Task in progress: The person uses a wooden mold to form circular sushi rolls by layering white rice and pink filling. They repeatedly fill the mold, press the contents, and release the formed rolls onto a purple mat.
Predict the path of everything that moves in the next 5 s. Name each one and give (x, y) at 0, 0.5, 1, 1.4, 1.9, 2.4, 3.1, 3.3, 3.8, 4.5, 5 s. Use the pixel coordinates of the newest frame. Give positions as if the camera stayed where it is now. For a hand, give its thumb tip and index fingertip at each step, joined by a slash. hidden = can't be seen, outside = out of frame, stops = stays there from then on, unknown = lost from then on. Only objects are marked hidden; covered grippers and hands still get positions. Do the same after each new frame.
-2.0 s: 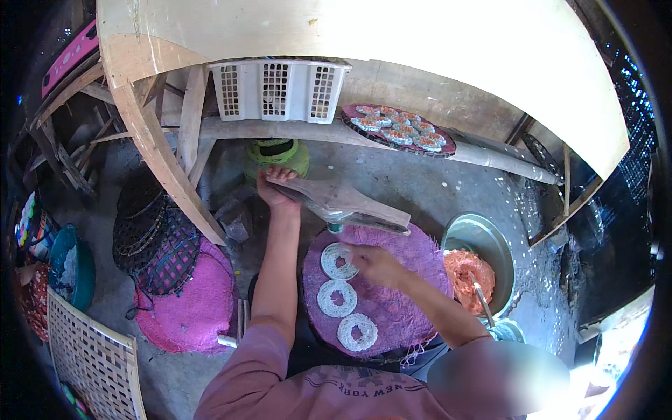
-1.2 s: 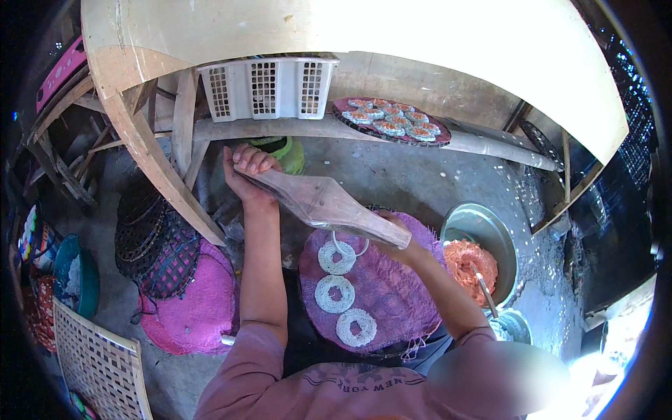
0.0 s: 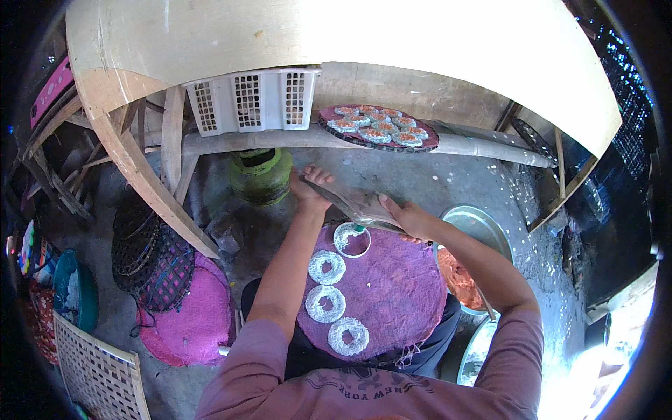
wooden press mold with green nozzle: (357, 217) (352, 230) (353, 212) (318, 195) hidden hidden (300, 334) (332, 311) (385, 326) (360, 294) (380, 225)
wooden press plunger with white piston: (360, 204) (354, 215) (358, 200) (324, 182) (230, 254) (235, 294) (309, 318) (355, 300) (391, 314) (478, 301) (450, 241)
white plastic ring: (352, 239) (352, 239) (352, 239) (352, 239) (353, 238) (371, 268) (363, 273) stops
left hand: (292, 165)/(305, 174) (287, 170)/(300, 180) (284, 157)/(289, 170) (234, 156)/(248, 169) (119, 228)/(164, 254) (128, 263)/(176, 289) (195, 309)/(252, 268) (348, 338)/(352, 309) (408, 321)/(420, 307) (365, 324)/(375, 306) (397, 218)/(412, 208)
right hand: (381, 196)/(403, 234) (379, 211)/(391, 249) (392, 183)/(355, 211) (352, 225)/(343, 216) (362, 245)/(360, 218) (372, 293)/(378, 245) (328, 347)/(329, 316) (383, 331)/(383, 311) (413, 271)/(401, 274) (475, 268)/(478, 234) (505, 269)/(497, 257)

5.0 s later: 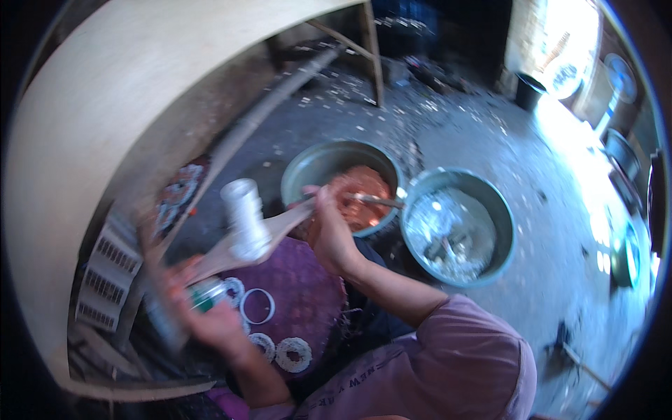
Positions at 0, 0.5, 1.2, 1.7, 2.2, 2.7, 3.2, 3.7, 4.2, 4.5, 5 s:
wooden press mold with green nozzle: (173, 307) (114, 355) (195, 318) (219, 317) (276, 283) (224, 281) (178, 299) (155, 299) (184, 265) (196, 248) (125, 287)
wooden press plunger with white piston: (250, 239) (162, 335) hidden hidden (196, 294) (172, 316) (158, 342) (162, 334) (165, 327) (165, 308) (175, 284)
spatula coated in white dough: hidden (460, 255) (464, 258) (446, 266) (393, 233) (188, 306) (122, 343) (118, 308) (175, 270) (200, 274) (459, 251)
left hand: (175, 292)/(182, 270) (134, 337)/(118, 329) (202, 309)/(178, 293) (225, 308)/(204, 291) (263, 267)/(254, 269) (227, 268)/(208, 260) (189, 276)/(168, 274) (168, 282)/(160, 273) (181, 255)/(161, 252) (199, 239)/(178, 235) (150, 271)/(132, 259)
right hand: (323, 194)/(305, 196) (471, 255)/(474, 251) (484, 256)/(484, 256) (454, 271)/(452, 269) (443, 232)/(432, 228) (279, 266)/(242, 257) (240, 261)/(200, 255) (249, 242)/(211, 227) (259, 255)/(243, 237) (274, 275)/(259, 259) (474, 264)/(476, 247)

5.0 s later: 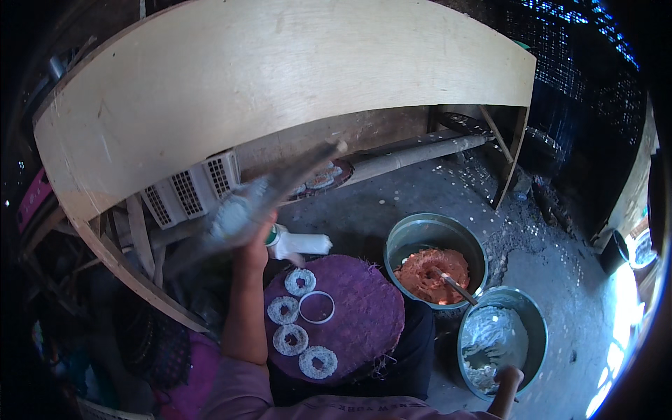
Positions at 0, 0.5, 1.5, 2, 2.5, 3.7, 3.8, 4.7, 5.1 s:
wooden press mold with green nozzle: (239, 213) (272, 252) (328, 347) (335, 335) (339, 299) (333, 286) (333, 290) (321, 278) (273, 275)
wooden press plunger with white piston: (289, 245) (369, 313) (342, 329) (350, 313) (380, 265) (338, 262) (338, 265) (320, 255) (272, 254)
spatula coated in white dough: (489, 365) (494, 381) stops
left hand: (274, 219)/(266, 199) (295, 260)/(297, 252) (346, 370)/(361, 349) (333, 366)/(343, 341) (260, 172)/(324, 160) (265, 245)/(284, 239) (266, 249)/(283, 244) (250, 237)/(257, 240) (173, 239)/(184, 246)
right hand: (493, 382)/(502, 370) (392, 279)/(338, 295) (352, 369)/(346, 307) (368, 363)/(351, 299) (423, 273)/(366, 336) (355, 267)/(365, 290) (356, 268)/(364, 294) (339, 262)/(315, 283) (334, 305)/(325, 283)

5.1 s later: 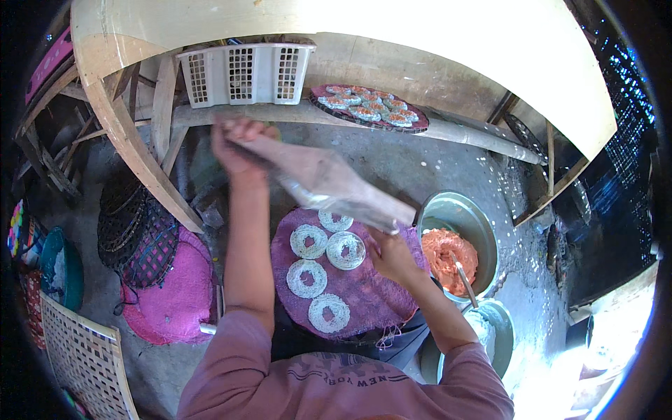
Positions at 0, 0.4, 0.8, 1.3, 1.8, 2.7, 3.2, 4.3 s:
wooden press mold with green nozzle: (320, 199) (236, 324) (239, 327) (310, 296) (364, 268) (361, 274) (359, 260) (213, 301)
wooden press plunger with white piston: (329, 174) (251, 344) (260, 325) (298, 329) (376, 248) (372, 257) (365, 239) (225, 287)
white plastic ring: (345, 251) (347, 250) (366, 281) (357, 288) stops
left hand: (210, 118)/(224, 131) (111, 246)/(170, 325) (187, 266)/(230, 305) (142, 195)/(190, 274) (294, 192)/(318, 202) (296, 196)/(316, 210) (290, 182)/(296, 198) (118, 243)/(164, 274)
right hand: (361, 252)/(361, 226) (342, 271)/(353, 224) (365, 302)/(378, 254) (379, 315)/(374, 276) (408, 256)/(399, 297) (402, 268)/(411, 305) (395, 244)/(360, 264) (365, 302)/(364, 264)

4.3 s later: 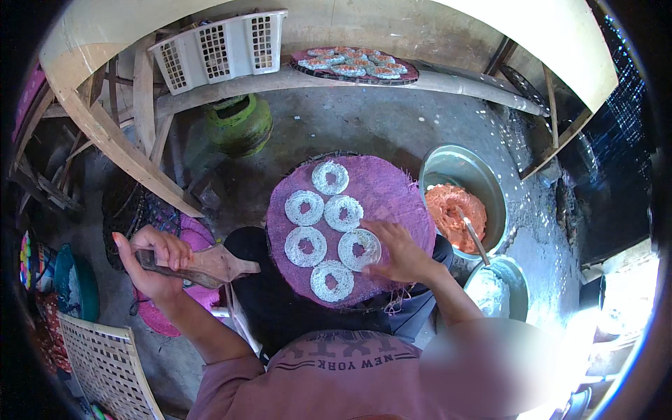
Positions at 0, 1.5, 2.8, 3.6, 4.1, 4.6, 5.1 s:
wooden press mold with green nozzle: (208, 277) (208, 273) (308, 201) (318, 213) (308, 190) (295, 181) (262, 187)
wooden press plunger with white piston: (218, 261) (220, 258) (312, 182) (321, 196) (311, 171) (294, 162) (264, 164)
white plastic ring: (359, 250) (311, 220) stops
round tray with purple mat: (351, 231) (351, 230) (357, 203) stops
left hand: (111, 237)/(158, 258) (117, 230)/(160, 251) (222, 149)/(251, 160) (234, 160)/(262, 174) (224, 135)/(249, 150) (206, 151)/(224, 159) (136, 128)/(173, 141)
right hand: (369, 262)/(364, 222) (426, 231)/(418, 234) (337, 175)/(357, 219) (349, 190)/(370, 229) (340, 167)/(348, 201) (319, 187)/(299, 203) (355, 182)/(333, 194)

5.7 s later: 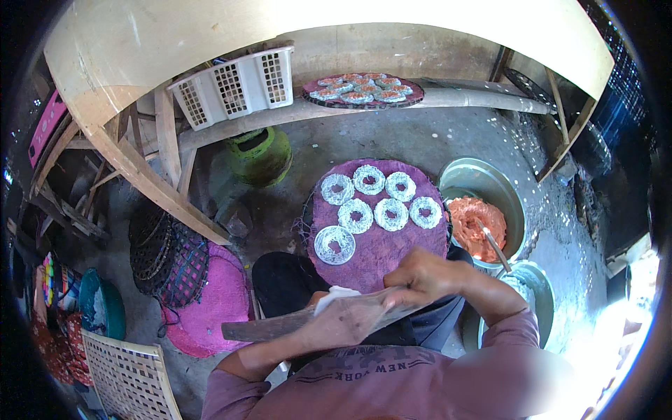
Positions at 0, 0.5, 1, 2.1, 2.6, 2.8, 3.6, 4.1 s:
wooden press mold with green nozzle: (331, 310) (365, 253) (311, 240) (270, 189) (322, 177) (267, 163) (265, 175) (246, 173)
wooden press plunger with white piston: (349, 320) (388, 269) (512, 225) hidden hidden hidden (195, 209) (198, 228)
spatula coated in white dough: hidden hidden hidden (518, 314) (338, 137) (312, 184) (339, 182) (341, 151)
left hand: (362, 324)/(368, 310) (386, 280)/(391, 265) (339, 243)/(332, 214) (291, 197)/(276, 164) (342, 181)/(329, 157) (293, 160)/(277, 145) (285, 171)/(269, 160) (269, 162)/(259, 155)
right hand: (388, 302)/(403, 290) (346, 349)/(312, 349) (566, 187)/(575, 182) (524, 336)/(523, 333) (360, 206)/(368, 163) (348, 229)/(340, 200) (413, 208)/(383, 174) (412, 196)/(395, 155)

